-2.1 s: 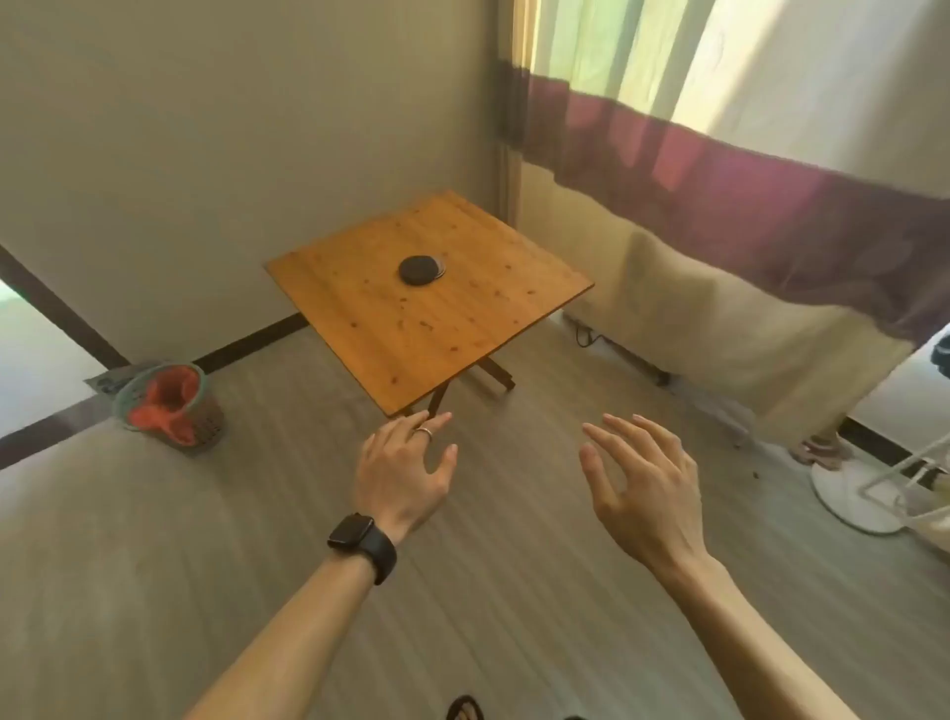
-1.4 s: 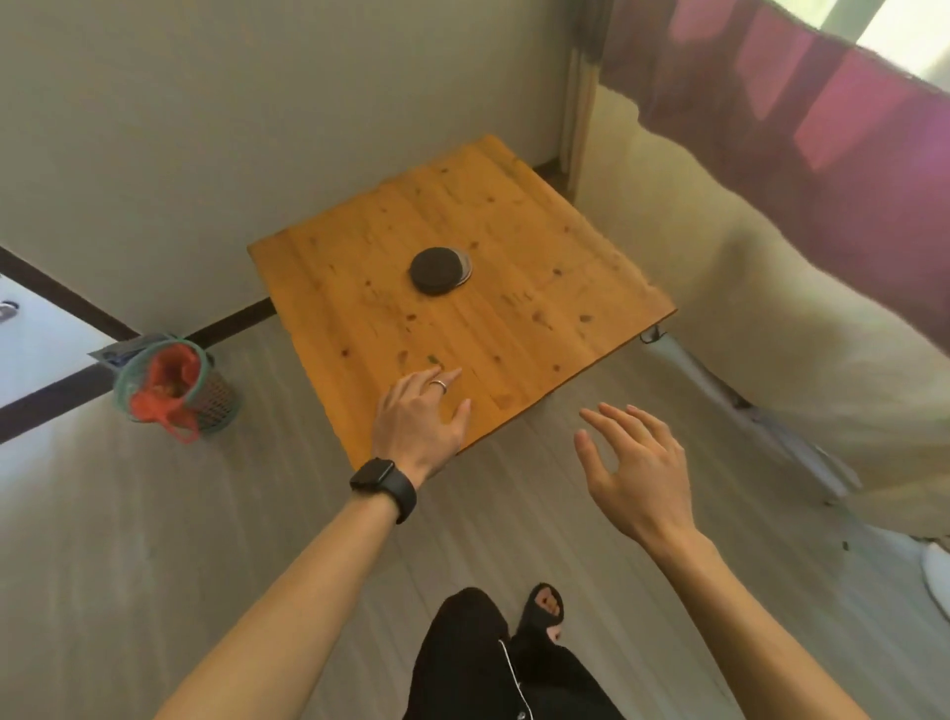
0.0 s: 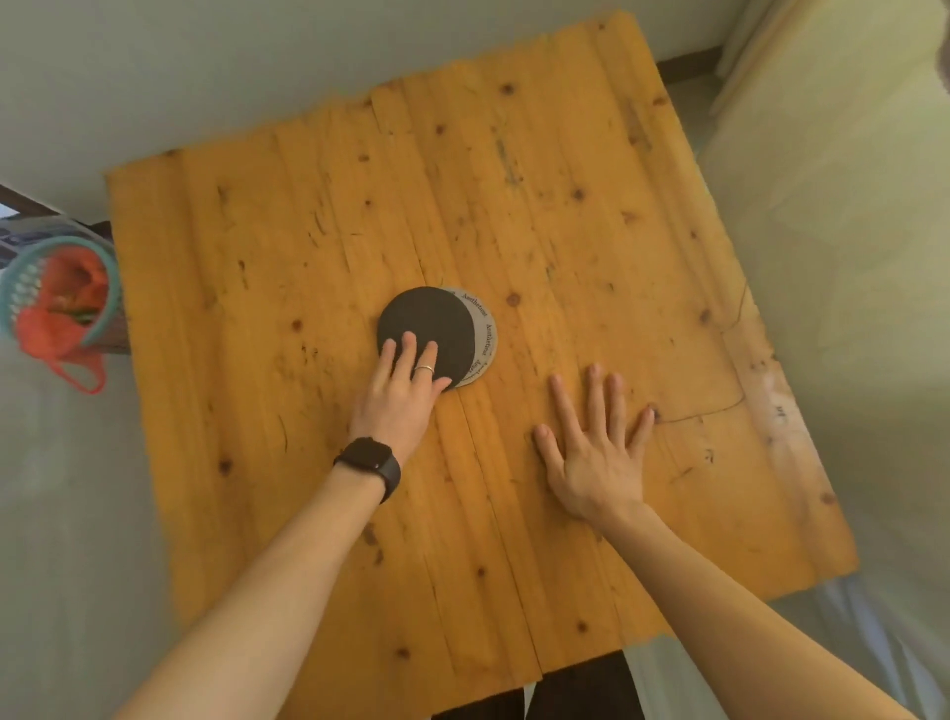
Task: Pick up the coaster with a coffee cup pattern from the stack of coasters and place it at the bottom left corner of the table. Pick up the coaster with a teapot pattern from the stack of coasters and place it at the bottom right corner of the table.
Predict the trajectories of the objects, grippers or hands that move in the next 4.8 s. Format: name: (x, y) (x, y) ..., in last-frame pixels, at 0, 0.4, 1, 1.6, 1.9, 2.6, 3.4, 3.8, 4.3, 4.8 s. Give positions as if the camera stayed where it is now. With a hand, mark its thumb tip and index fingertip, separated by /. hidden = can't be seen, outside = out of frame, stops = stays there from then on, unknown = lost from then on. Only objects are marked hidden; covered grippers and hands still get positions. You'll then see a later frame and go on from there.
brown coffee cup coaster: (425, 336) (422, 322) (513, 484) (518, 599) stops
green dotted teapot coaster: hidden (424, 354) (424, 354) (424, 354) (424, 354) (424, 354) (424, 354) (421, 337) (441, 364) (679, 686)
left hand: (442, 382)/(424, 349) (419, 347)/(418, 331) (452, 472)/(462, 454) (475, 595)/(468, 588) (473, 595)/(469, 594) (478, 603)/(468, 585) (452, 380)/(427, 337) (422, 376)/(430, 338) (433, 370)/(421, 333) (601, 590)/(592, 534)
right hand: (540, 425)/(564, 376) (538, 427)/(561, 375) (544, 439)/(535, 436) (557, 576)/(559, 568) (560, 577)/(569, 567) (557, 589)/(572, 579) (506, 396)/(523, 343) (508, 396)/(524, 345) (511, 386)/(515, 377) (718, 613)/(719, 576)

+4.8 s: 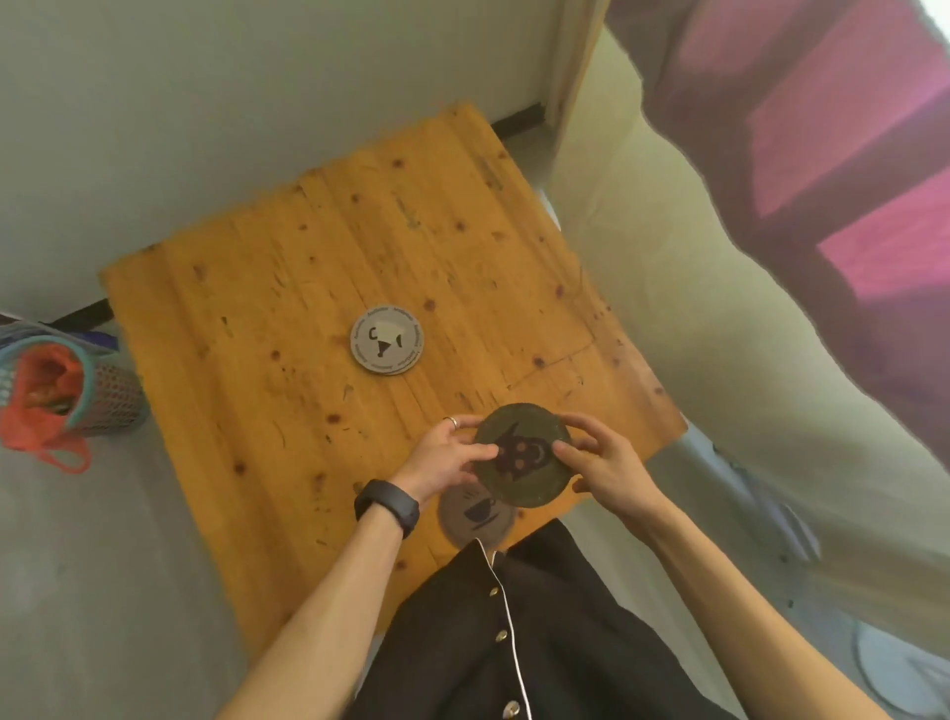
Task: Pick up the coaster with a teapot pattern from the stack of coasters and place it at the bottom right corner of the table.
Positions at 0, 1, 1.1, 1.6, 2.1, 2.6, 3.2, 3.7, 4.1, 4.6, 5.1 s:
green dotted teapot coaster: (522, 454) (816, 365) (801, 350) (681, 259) (568, 241) (551, 237) (540, 261) (525, 266) stops
left hand: (498, 445)/(491, 420) (772, 360)/(761, 357) (762, 348)/(751, 344) (657, 280)/(637, 281) (567, 270)/(556, 284) (570, 260)/(564, 271) (555, 283)/(550, 289) (539, 290)/(534, 295) (541, 289)/(533, 297) (548, 286)/(525, 293) (445, 321)/(426, 349)
right hand: (556, 436)/(551, 415) (849, 362)/(849, 351) (833, 343)/(829, 335) (707, 238)/(700, 232) (567, 212)/(559, 213) (535, 213)/(531, 212) (523, 240)/(519, 238) (505, 244)/(505, 240) (509, 244)/(508, 240) (523, 238)/(510, 251) (444, 275)/(407, 273)

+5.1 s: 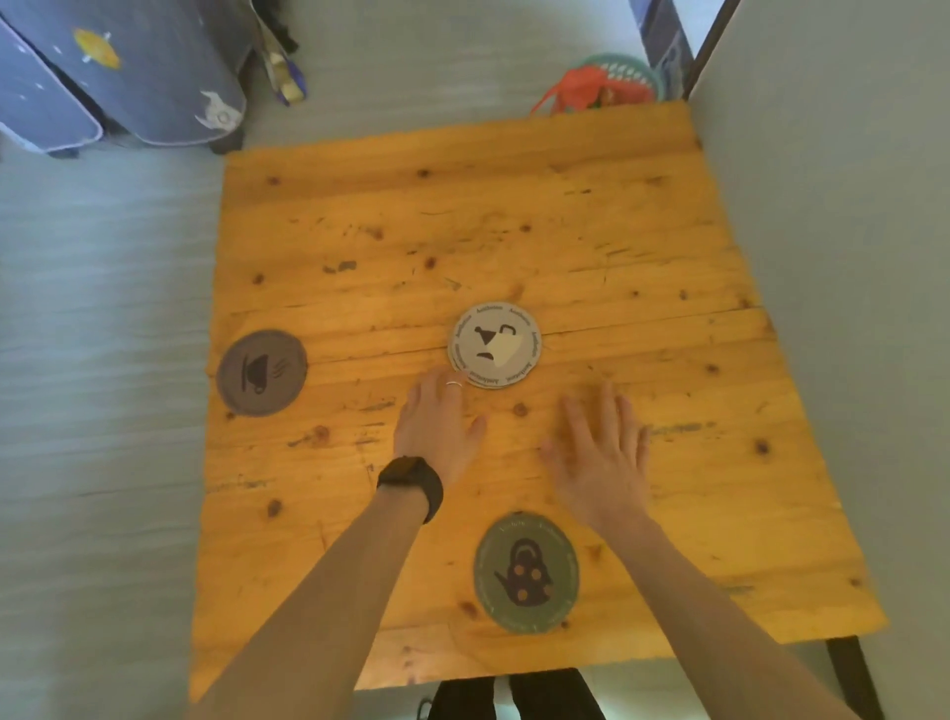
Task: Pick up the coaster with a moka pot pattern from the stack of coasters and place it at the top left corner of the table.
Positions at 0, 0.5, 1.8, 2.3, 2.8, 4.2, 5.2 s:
gray moka pot coaster: (494, 344) (497, 341) (583, 469) outside outside (759, 282) (701, 312)
left hand: (482, 414)/(460, 380) (500, 381)/(501, 363) (543, 492)/(532, 452) outside/(796, 668) outside (752, 324)/(742, 337) (704, 346)/(705, 355)
right hand: (550, 439)/(572, 394) (548, 442)/(575, 397) (657, 485)/(615, 498) outside outside (747, 249)/(738, 239) (680, 289)/(679, 282)

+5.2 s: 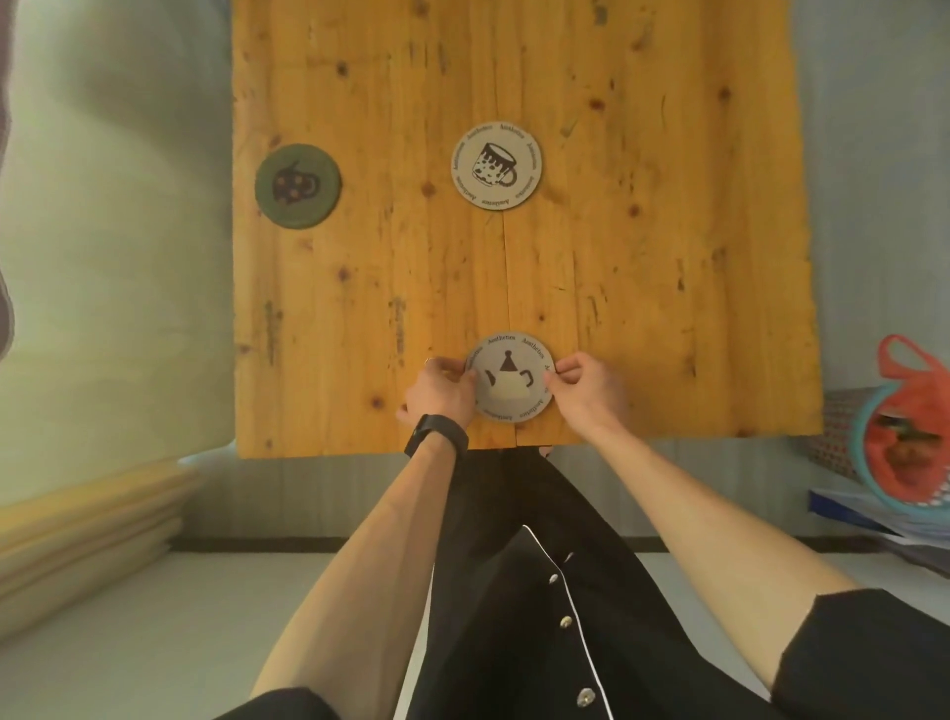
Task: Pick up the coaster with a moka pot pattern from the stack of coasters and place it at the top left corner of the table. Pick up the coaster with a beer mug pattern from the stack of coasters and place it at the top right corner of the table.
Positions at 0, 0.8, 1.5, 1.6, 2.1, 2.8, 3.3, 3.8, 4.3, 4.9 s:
beige beer mug coaster: (497, 165) (497, 165) (497, 165) (497, 165) (502, 174) (591, 341) (825, 456) outside outside (944, 83)
left hand: (470, 367)/(463, 369) (472, 371)/(459, 359) (481, 213)/(451, 201) (488, 181)/(443, 167) (470, 172)/(466, 154) (549, 337)/(529, 317) (807, 413)/(785, 404) outside outside (922, 124)/(898, 138)
right hand: (544, 372)/(552, 371) (548, 375)/(560, 376) (549, 246)/(571, 210) (553, 235)/(581, 190) (554, 232)/(583, 188) (620, 371)/(630, 360) (872, 496)/(872, 483) outside outside outside

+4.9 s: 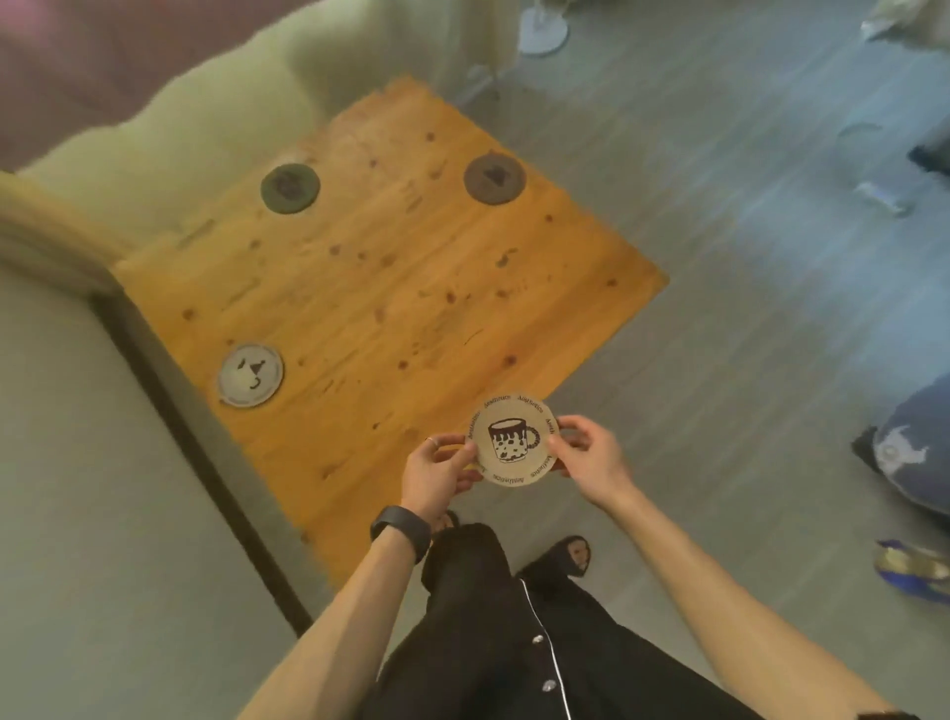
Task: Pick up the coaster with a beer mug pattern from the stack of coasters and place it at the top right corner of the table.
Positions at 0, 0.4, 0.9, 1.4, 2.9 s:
beige beer mug coaster: (514, 439) (502, 397) (481, 377) (485, 384) (483, 385)
left hand: (473, 443)/(468, 442) (471, 417)/(468, 419) (451, 391)/(449, 394) (454, 397)/(452, 400) (455, 398)/(441, 375)
right hand: (546, 436)/(546, 424) (524, 380)/(521, 366) (501, 352)/(503, 351) (505, 361)/(507, 358) (499, 360)/(492, 354)

